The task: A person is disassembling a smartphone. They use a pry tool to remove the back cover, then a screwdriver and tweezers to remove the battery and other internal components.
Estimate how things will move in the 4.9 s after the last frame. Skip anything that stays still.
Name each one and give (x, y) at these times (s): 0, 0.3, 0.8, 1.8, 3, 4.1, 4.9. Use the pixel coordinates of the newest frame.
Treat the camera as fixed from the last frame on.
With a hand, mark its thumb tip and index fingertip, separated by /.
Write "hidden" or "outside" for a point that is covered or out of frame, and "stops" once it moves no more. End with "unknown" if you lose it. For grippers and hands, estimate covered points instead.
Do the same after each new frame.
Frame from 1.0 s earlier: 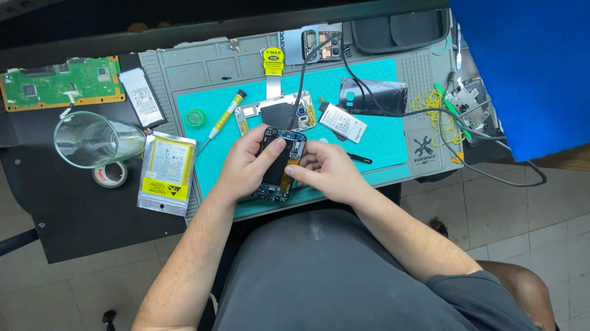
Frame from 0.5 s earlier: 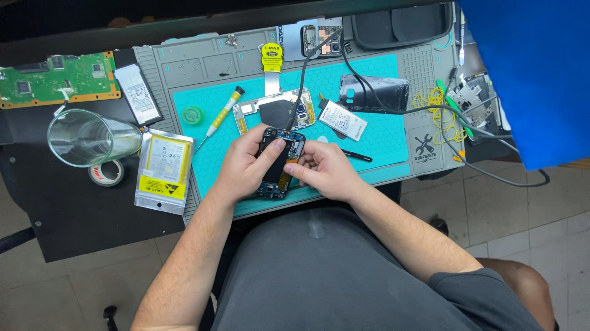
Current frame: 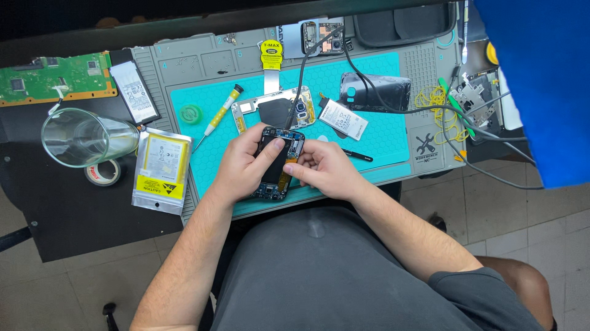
opened black smartphone with exposed circuitry: (277, 164) (278, 163) (278, 162) (280, 164) (283, 160) (287, 160) (262, 169)
left hand: (279, 135)/(287, 139) (279, 134)/(286, 138) (277, 135)/(285, 137) (279, 136)/(286, 138) (277, 145)/(276, 134) (303, 184)/(269, 136) (268, 200)/(244, 154)
right hand: (285, 167)/(288, 162) (286, 171)/(288, 165) (286, 169)/(286, 163) (287, 167)/(289, 164) (296, 168)/(292, 149) (305, 166)/(295, 151) (304, 171)/(301, 155)

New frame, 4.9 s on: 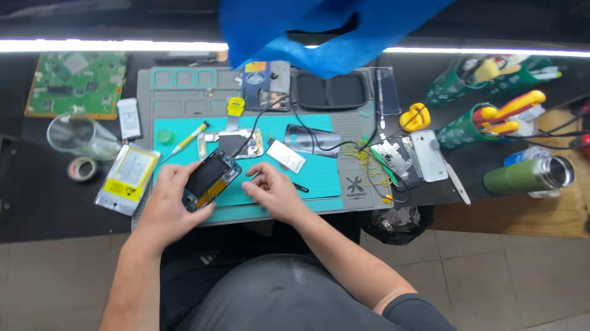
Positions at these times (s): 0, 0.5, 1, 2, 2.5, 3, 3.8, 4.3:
opened black smartphone with exposed circuitry: (211, 180) (192, 173) (184, 170) (188, 167) (189, 167) (190, 167) (209, 165) (214, 164)
left hand: (211, 209)/(199, 165) (193, 200)/(179, 152) (185, 194)/(179, 161) (181, 184)/(190, 173) (181, 180)/(189, 172) (180, 181)/(188, 173) (207, 178)/(198, 159) (215, 179)/(206, 167)
right hand: (246, 186)/(248, 176) (242, 189)/(245, 184) (216, 170)/(208, 165) (198, 154)/(192, 147) (210, 169)/(195, 145) (224, 164)/(210, 144) (222, 183)/(227, 150) (223, 172)/(226, 148)

